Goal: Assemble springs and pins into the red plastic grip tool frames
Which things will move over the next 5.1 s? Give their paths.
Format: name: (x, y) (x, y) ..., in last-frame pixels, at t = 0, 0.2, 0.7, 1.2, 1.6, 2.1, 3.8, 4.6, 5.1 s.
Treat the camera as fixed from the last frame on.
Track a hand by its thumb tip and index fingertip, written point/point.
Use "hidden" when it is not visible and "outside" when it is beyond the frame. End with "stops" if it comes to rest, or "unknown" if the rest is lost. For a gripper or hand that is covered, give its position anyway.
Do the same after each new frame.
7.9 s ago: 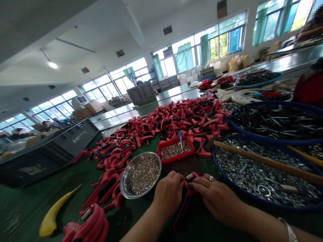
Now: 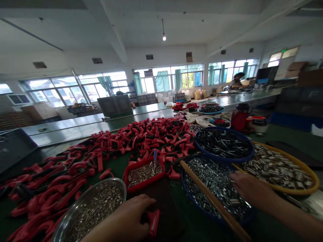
red plastic handle with barrel: (153, 220) (157, 218) (188, 203) (194, 187) (178, 196) (172, 208) hidden (164, 226) (157, 225)
metal coil spring: hidden hidden (223, 187) (212, 180) (203, 191) (190, 206) (182, 220) (157, 213) (150, 212)
left hand: (147, 223)/(157, 205) (149, 221)/(153, 210) (204, 210)/(194, 208) (209, 185)/(203, 188) (189, 193)/(186, 197) (182, 204)/(179, 207) unknown
right hand: (235, 182)/(231, 184) (224, 173)/(217, 169) (220, 189)/(217, 189) (204, 184)/(206, 184) (195, 197)/(195, 199) (186, 192)/(189, 202) (177, 193)/(185, 204) (171, 220)/(160, 210) (176, 205)/(171, 199)

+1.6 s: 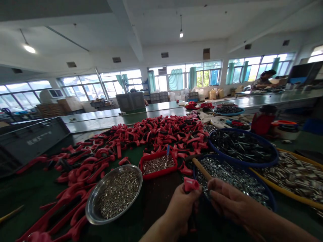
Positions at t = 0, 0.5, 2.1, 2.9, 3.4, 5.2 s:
red plastic handle with barrel: (191, 188) (186, 196) hidden (177, 211) (170, 210) (161, 203)
metal coil spring: (217, 186) (204, 197) (194, 209) (172, 199) (165, 198) (162, 185)
left hand: (203, 186)/(199, 190) (197, 193)/(192, 198) unknown
right hand: (209, 189)/(208, 193) (201, 184)/(202, 194) (190, 185)/(198, 196) (185, 206)/(174, 196) (189, 195)/(184, 190) (175, 215)/(170, 202)

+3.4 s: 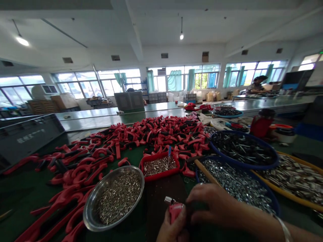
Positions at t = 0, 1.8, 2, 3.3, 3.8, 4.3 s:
red plastic handle with barrel: (176, 213) (168, 207) (170, 205) (169, 207) (174, 207) (172, 202)
metal coil spring: (169, 200) (168, 187) (164, 189) (167, 191) (184, 200) (185, 201)
black-knobbed adjusting screw: hidden (179, 213) (183, 202) (178, 205) (179, 222) (177, 217)
left hand: (183, 204)/(181, 205) (172, 211)/(178, 210) (179, 201)/(177, 201) (186, 210)/(179, 204) (185, 238)/(175, 205) (139, 178)/(139, 177)
right hand: (195, 198)/(190, 193) (186, 221)/(179, 206) (183, 190)/(187, 212) (180, 196)/(188, 228) (190, 203)/(184, 203) (229, 192)/(228, 188)

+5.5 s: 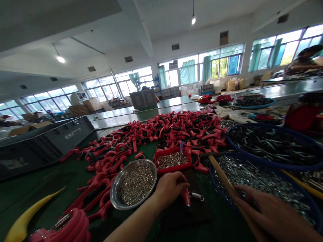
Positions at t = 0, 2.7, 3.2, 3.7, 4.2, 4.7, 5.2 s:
red plastic handle with barrel: (186, 196) hidden hidden (198, 207) (198, 215) (196, 224) (193, 229)
red plastic handle with hook: hidden hidden hidden (144, 156) (181, 193) (185, 202) (182, 209)
metal coil spring: (197, 196) hidden hidden (205, 188) (209, 197) (202, 201) (195, 210)
wooden-handled hammer: (232, 192) (263, 189) stops
left hand: (189, 184)/(187, 183) (168, 166)/(163, 167) (127, 153)/(124, 152) (151, 146)/(152, 150) (186, 192)/(191, 198) (191, 207)/(193, 197) (187, 204)/(192, 207)

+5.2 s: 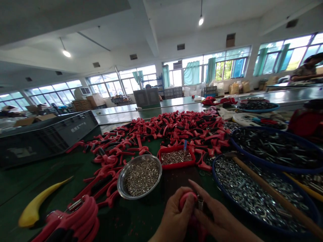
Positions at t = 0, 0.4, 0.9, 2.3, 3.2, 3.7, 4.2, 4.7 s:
red plastic handle with barrel: (198, 219) (192, 218) (191, 220) (184, 200) stops
red plastic handle with hook: (187, 202) (188, 200) (188, 202) (181, 186) (177, 185) (177, 185) (180, 184) (182, 183)
metal coil spring: (200, 202) (195, 206) (197, 204) (190, 186) stops
left hand: (193, 195)/(197, 199) (188, 193)/(194, 202) (185, 192)/(193, 205) (197, 214)/(178, 174) (172, 158)/(170, 157) (176, 165)/(176, 160) (182, 184)/(179, 184) (182, 183)/(179, 183)
right hand: (195, 207)/(189, 187) (194, 211)/(189, 210) (191, 212)/(184, 207) (184, 158)/(185, 162) (179, 156)/(180, 158) (195, 176)/(193, 181) (200, 182)/(193, 184) (200, 185)/(191, 181)

